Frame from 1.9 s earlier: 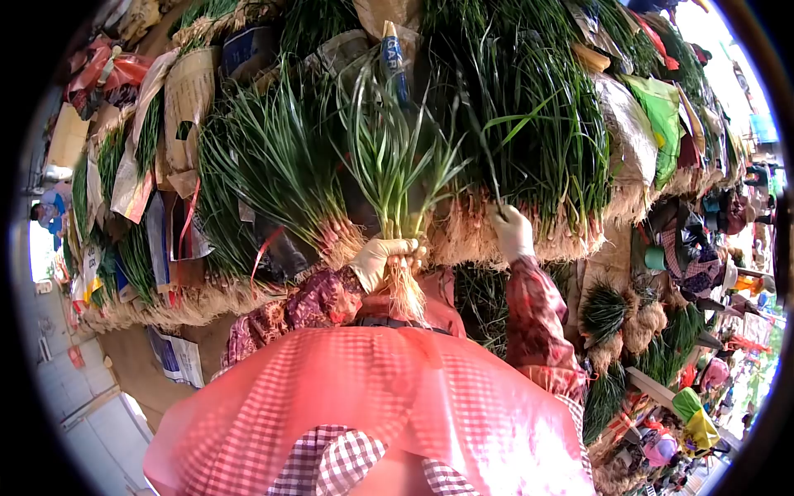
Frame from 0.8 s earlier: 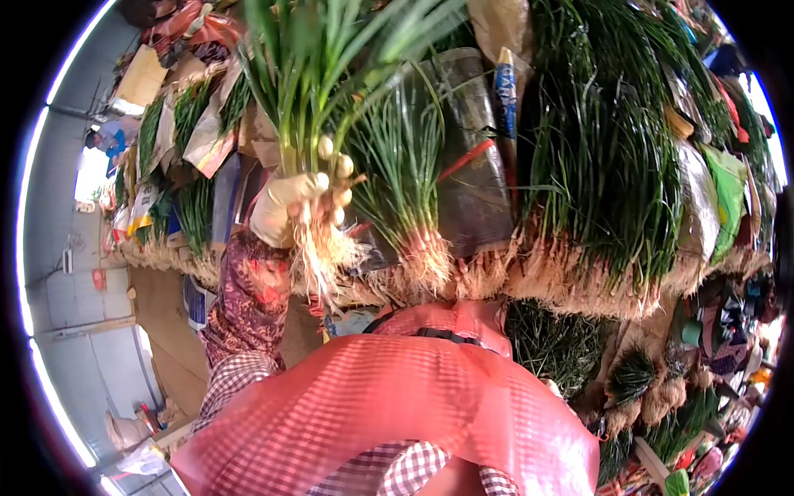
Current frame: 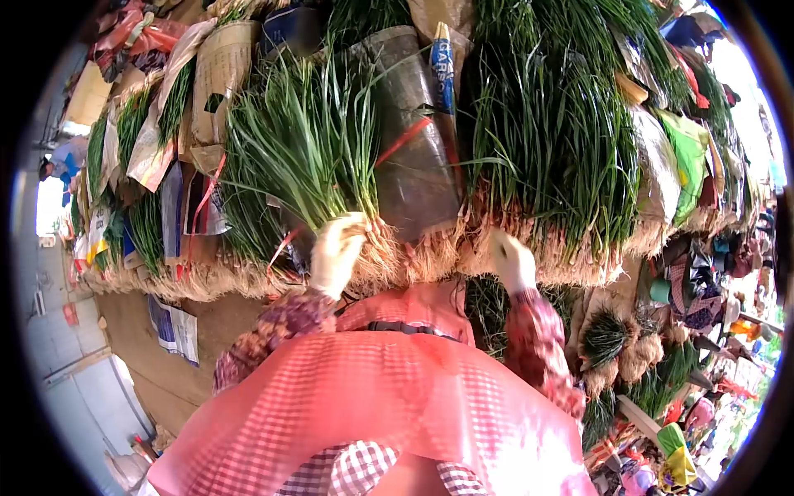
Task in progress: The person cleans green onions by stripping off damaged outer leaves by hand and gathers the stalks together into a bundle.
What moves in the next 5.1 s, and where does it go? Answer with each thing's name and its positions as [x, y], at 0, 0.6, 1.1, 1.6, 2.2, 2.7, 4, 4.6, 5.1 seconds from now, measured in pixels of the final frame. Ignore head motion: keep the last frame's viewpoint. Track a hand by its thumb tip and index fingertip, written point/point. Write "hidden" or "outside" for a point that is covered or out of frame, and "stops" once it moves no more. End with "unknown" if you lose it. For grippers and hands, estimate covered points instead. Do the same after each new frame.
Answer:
bunch of green onions: hidden hidden [469, 209] [469, 220] [459, 221] [467, 226] [398, 152] [401, 195] [413, 193]
left hand: [358, 239]/[357, 221] [477, 225]/[480, 223] [459, 250]/[463, 244] [462, 265]/[466, 253] [446, 262]/[456, 257] [448, 261]/[458, 262] [406, 186]/[434, 191] [418, 230]/[433, 225] [440, 231]/[452, 229]
right hand: [496, 244]/[496, 238] [510, 212]/[509, 208] [476, 233]/[471, 232] [477, 238]/[470, 237] [503, 316]/[509, 322] [484, 245]/[482, 245] [498, 230]/[517, 205] [580, 215]/[582, 206] [555, 268]/[563, 253]

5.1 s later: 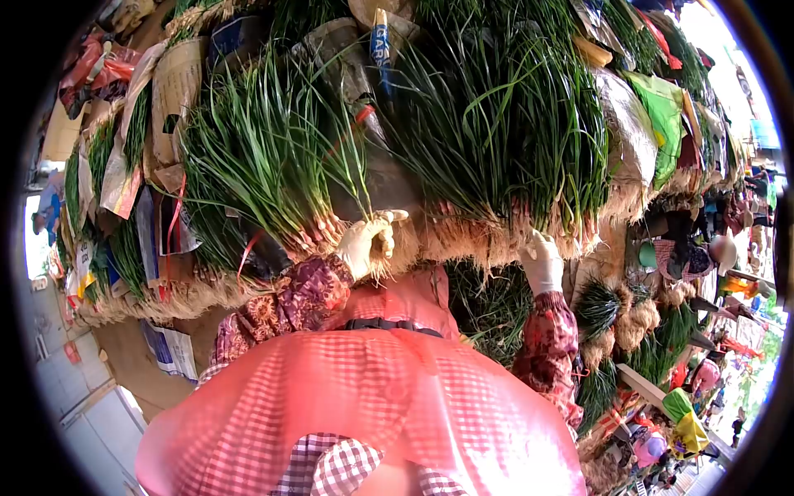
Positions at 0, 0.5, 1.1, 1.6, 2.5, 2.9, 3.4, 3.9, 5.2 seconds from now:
bunch of green onions: [357, 186] [368, 201] [384, 202] [402, 207] [360, 213] [388, 214] [387, 217] [329, 217] [366, 212]
left hand: [388, 221]/[403, 217] [402, 239]/[418, 240] [422, 250]/[431, 251] [414, 264]/[420, 259] [373, 247]/[385, 247] [406, 259]/[410, 262] [402, 261]/[415, 270] [363, 253]/[379, 253] [365, 263]/[384, 271]
right hand: [522, 245]/[529, 228] [511, 209]/[506, 207] [464, 233]/[456, 232] [420, 234]/[419, 232] [450, 219]/[465, 203] [440, 232]/[427, 232] [429, 235]/[420, 241] [446, 221]/[459, 212] [383, 249]/[378, 247]

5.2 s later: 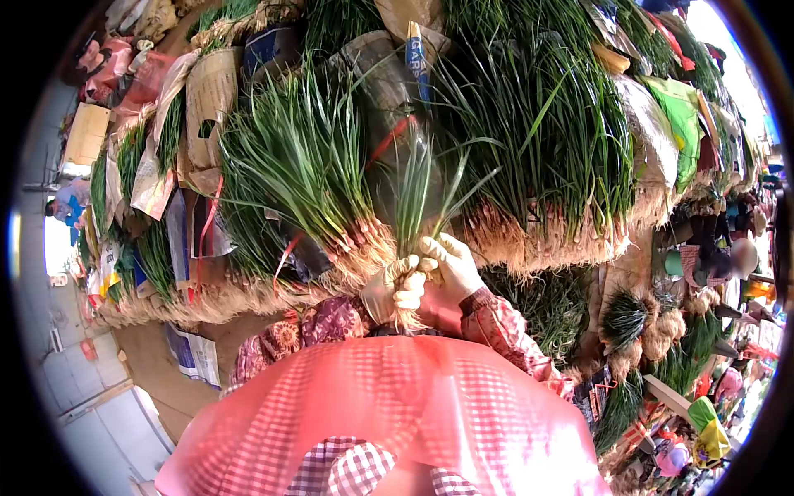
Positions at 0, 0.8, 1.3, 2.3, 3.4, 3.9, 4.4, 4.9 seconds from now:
bunch of green onions: [412, 211] [407, 199] [443, 203] [432, 213] [454, 200] [469, 197] [458, 186] [414, 178]
left hand: [411, 260]/[430, 268] [426, 246]/[436, 242] [462, 263]/[467, 269] [451, 256]/[460, 259] [466, 255]/[475, 255] [462, 257]/[465, 265] [440, 243]/[447, 255] [438, 225]/[452, 224]
right hand: [428, 248]/[423, 246] [499, 207]/[504, 198] [470, 238]/[472, 238] [517, 237]/[524, 238] [475, 246]/[470, 237] [475, 238]/[472, 240] [575, 276]/[567, 268] [493, 228]/[514, 200]

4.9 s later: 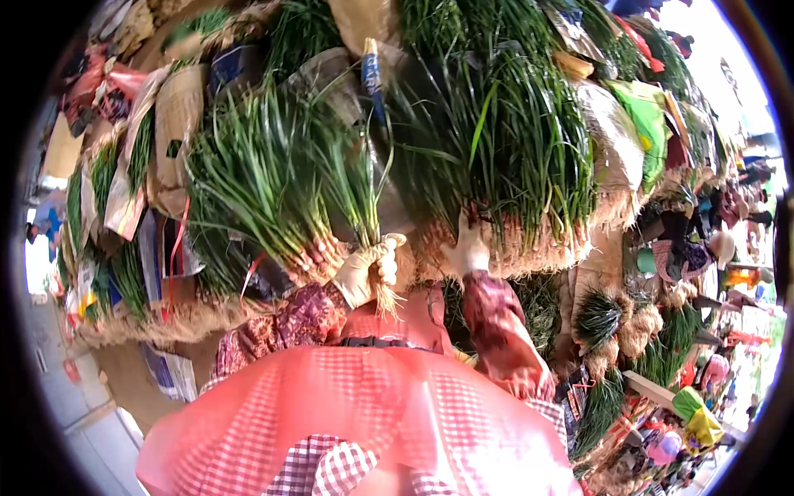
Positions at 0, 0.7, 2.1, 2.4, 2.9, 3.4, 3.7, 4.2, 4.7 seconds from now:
bunch of green onions: [362, 198] [361, 223] [375, 223] [359, 215] [386, 227] [387, 225] [397, 222] [404, 229] [394, 215]
left hand: [387, 243]/[401, 241] [386, 253]/[399, 252] [389, 267]/[396, 266] [386, 265]/[392, 254] [409, 286]/[410, 278] [411, 278]/[413, 275] [424, 277]/[428, 277] [417, 269]/[426, 267] [412, 265]/[417, 265]
right hand: [448, 241]/[468, 213] [494, 235]/[484, 235] [423, 242]/[434, 235] [413, 251]/[416, 250] [451, 267]/[455, 275] [452, 237]/[463, 239] [437, 240]/[438, 238] [471, 233]/[467, 232] [423, 236]/[419, 237]

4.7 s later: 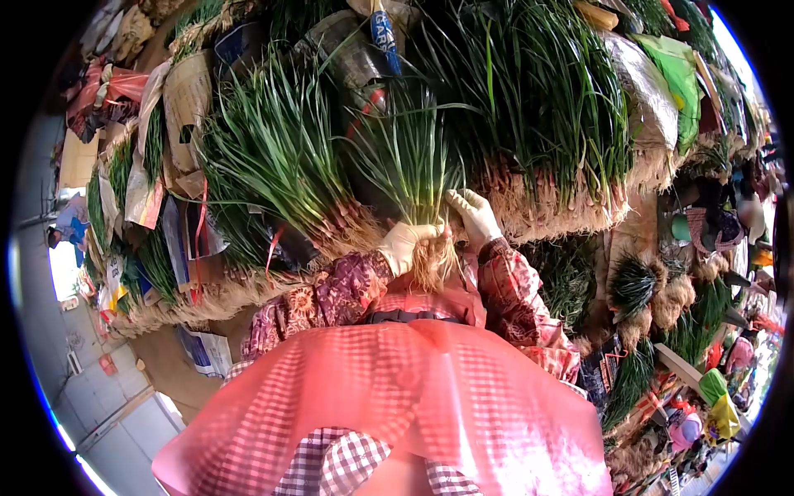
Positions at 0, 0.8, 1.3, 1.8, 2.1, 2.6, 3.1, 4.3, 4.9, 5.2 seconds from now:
bunch of green onions: [418, 174] [465, 206] [456, 199] [481, 263] [459, 214] [444, 203] [497, 246] [370, 146] [393, 159] [391, 166]
left hand: [439, 226]/[445, 226] [477, 200]/[487, 195] [532, 190]/[543, 184] [534, 194]/[549, 188] [538, 199]/[557, 194] [511, 193]/[532, 187] [500, 191]/[531, 184] [401, 195]/[409, 196] [438, 225]/[444, 222] [426, 235]/[433, 234]
right hand: [450, 195]/[447, 196] [470, 232]/[482, 260] [452, 200]/[449, 201] [536, 279]/[537, 277] [450, 231]/[446, 232] [431, 213]/[433, 214] [510, 278]/[530, 264] [511, 177]/[520, 171] [449, 199]/[449, 197] [442, 191]/[451, 180]

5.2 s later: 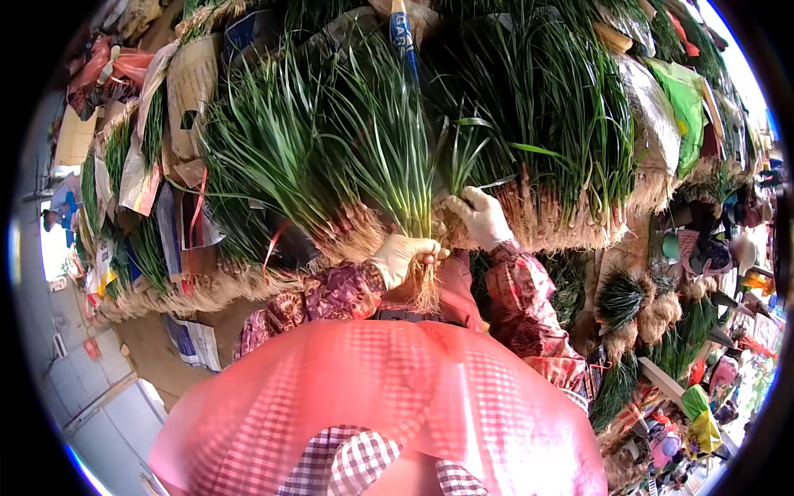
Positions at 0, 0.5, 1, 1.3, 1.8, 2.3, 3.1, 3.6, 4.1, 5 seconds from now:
bunch of green onions: [403, 174] [407, 180] [400, 182] [402, 180] [401, 181] [405, 187] [405, 187] [406, 187] [322, 185] [403, 182]
left hand: [433, 245]/[440, 245] [422, 246]/[434, 247] [427, 249]/[433, 244] [441, 250]/[444, 240] [427, 250]/[430, 239] [424, 253]/[435, 241] [430, 248]/[436, 241] [417, 246]/[429, 248] [362, 284]/[363, 272] [438, 242]/[446, 235]
right hand: [451, 202]/[460, 191] [446, 212]/[438, 212] [490, 202]/[501, 197] [448, 221]/[445, 224] [450, 218]/[456, 218] [486, 209]/[496, 192] [437, 218]/[431, 222] [526, 214]/[534, 216] [501, 194]/[515, 191] [498, 201]/[517, 210]

